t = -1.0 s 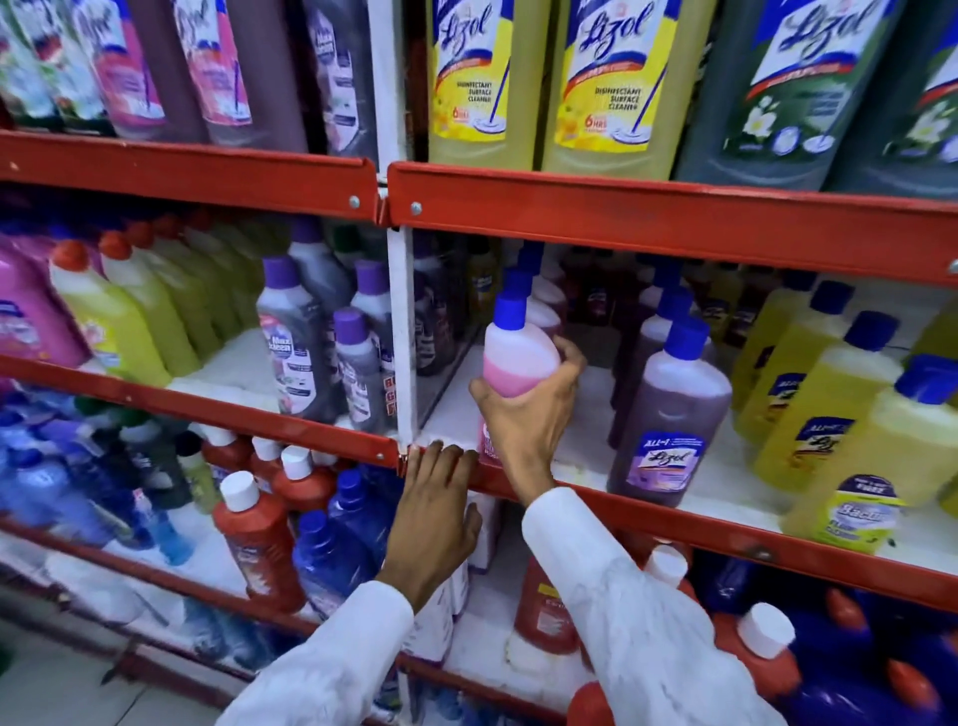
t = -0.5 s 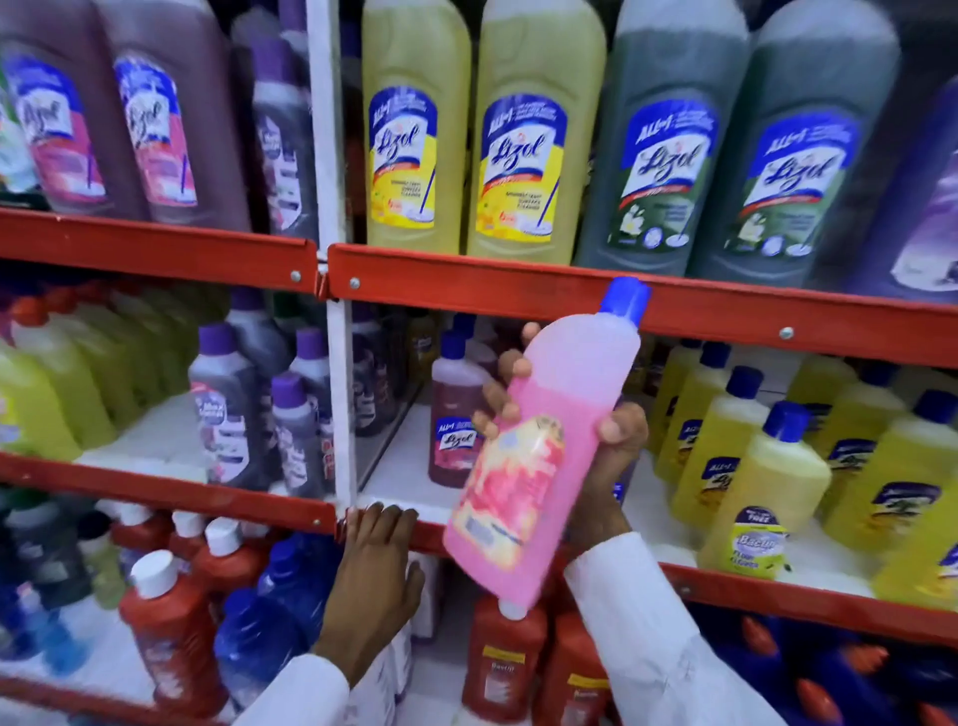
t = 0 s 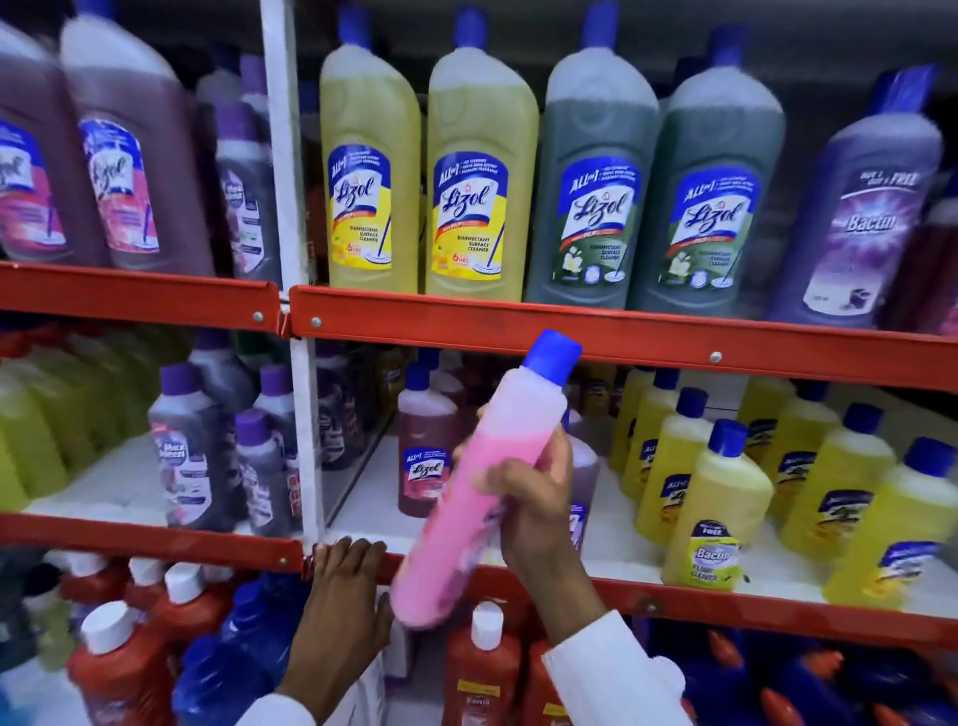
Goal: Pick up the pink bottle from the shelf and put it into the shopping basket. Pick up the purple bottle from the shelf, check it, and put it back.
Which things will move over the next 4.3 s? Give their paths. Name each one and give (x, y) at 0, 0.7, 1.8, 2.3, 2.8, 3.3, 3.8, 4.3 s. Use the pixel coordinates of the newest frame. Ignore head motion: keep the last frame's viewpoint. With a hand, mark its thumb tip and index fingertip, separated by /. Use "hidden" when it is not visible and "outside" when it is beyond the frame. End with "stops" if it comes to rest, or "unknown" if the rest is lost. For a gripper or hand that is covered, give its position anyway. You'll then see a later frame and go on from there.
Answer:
pink bottle with blue cap: (482, 482) (433, 463) outside outside stops
purple Lizol bottle: (578, 486) (578, 486) (578, 486) (578, 486) (578, 486) (584, 462) (632, 488) (588, 460)
left hand: (387, 605)/(388, 569) (379, 595)/(376, 529) outside outside (515, 620)/(491, 561) (502, 623)/(494, 571) stops
right hand: (474, 486)/(484, 416) (394, 456)/(463, 413) outside outside (528, 529)/(606, 488) (554, 489)/(594, 437) (673, 511)/(597, 438) (539, 462)/(625, 438)

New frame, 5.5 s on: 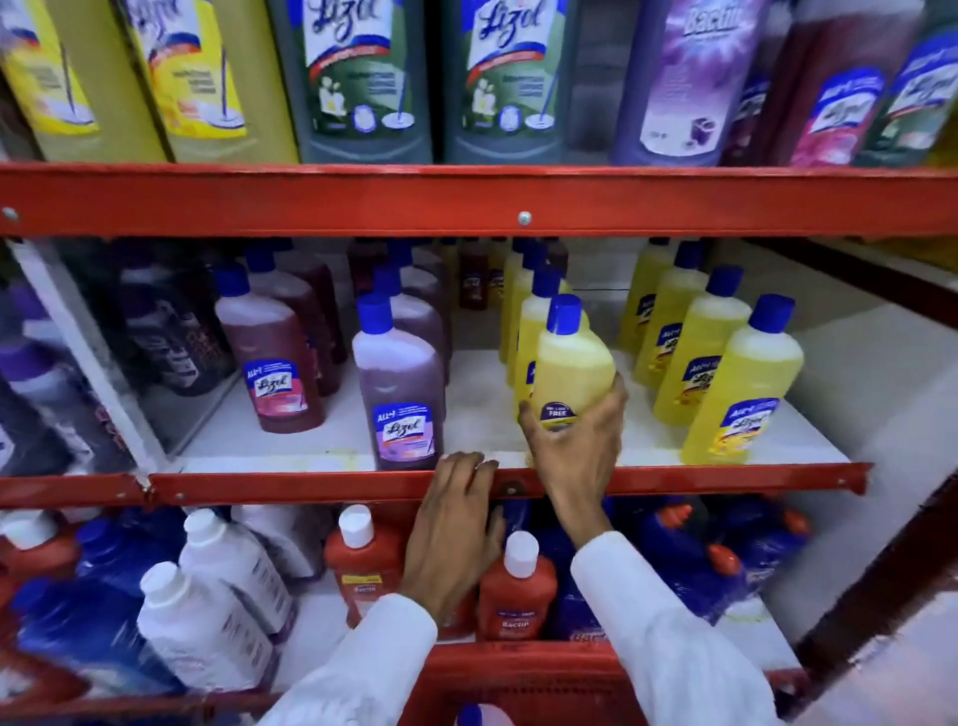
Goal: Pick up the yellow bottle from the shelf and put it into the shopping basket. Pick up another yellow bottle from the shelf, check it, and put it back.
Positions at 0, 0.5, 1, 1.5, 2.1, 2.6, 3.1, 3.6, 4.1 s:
yellow Bactin bottle: (570, 382) (669, 395) (686, 383) (657, 503) outside outside outside hidden hidden
yellow Lizol bottle: (744, 386) (744, 386) (744, 386) (744, 386) (744, 386) (744, 386) (743, 383) (801, 378) (826, 370)
left hand: (495, 512)/(494, 464) (500, 518)/(501, 470) (503, 518)/(502, 468) (643, 622)/(624, 534) outside (554, 721)/(572, 677) (656, 507)/(644, 456) (643, 501)/(636, 468) (640, 501)/(635, 469)
right hand: (518, 404)/(609, 372) (699, 394)/(602, 330) (625, 381)/(715, 354) (620, 522)/(675, 465) outside/(592, 717) (624, 723)/(608, 680) (703, 414)/(805, 385) (805, 391)/(768, 343) (798, 377)/(848, 339)

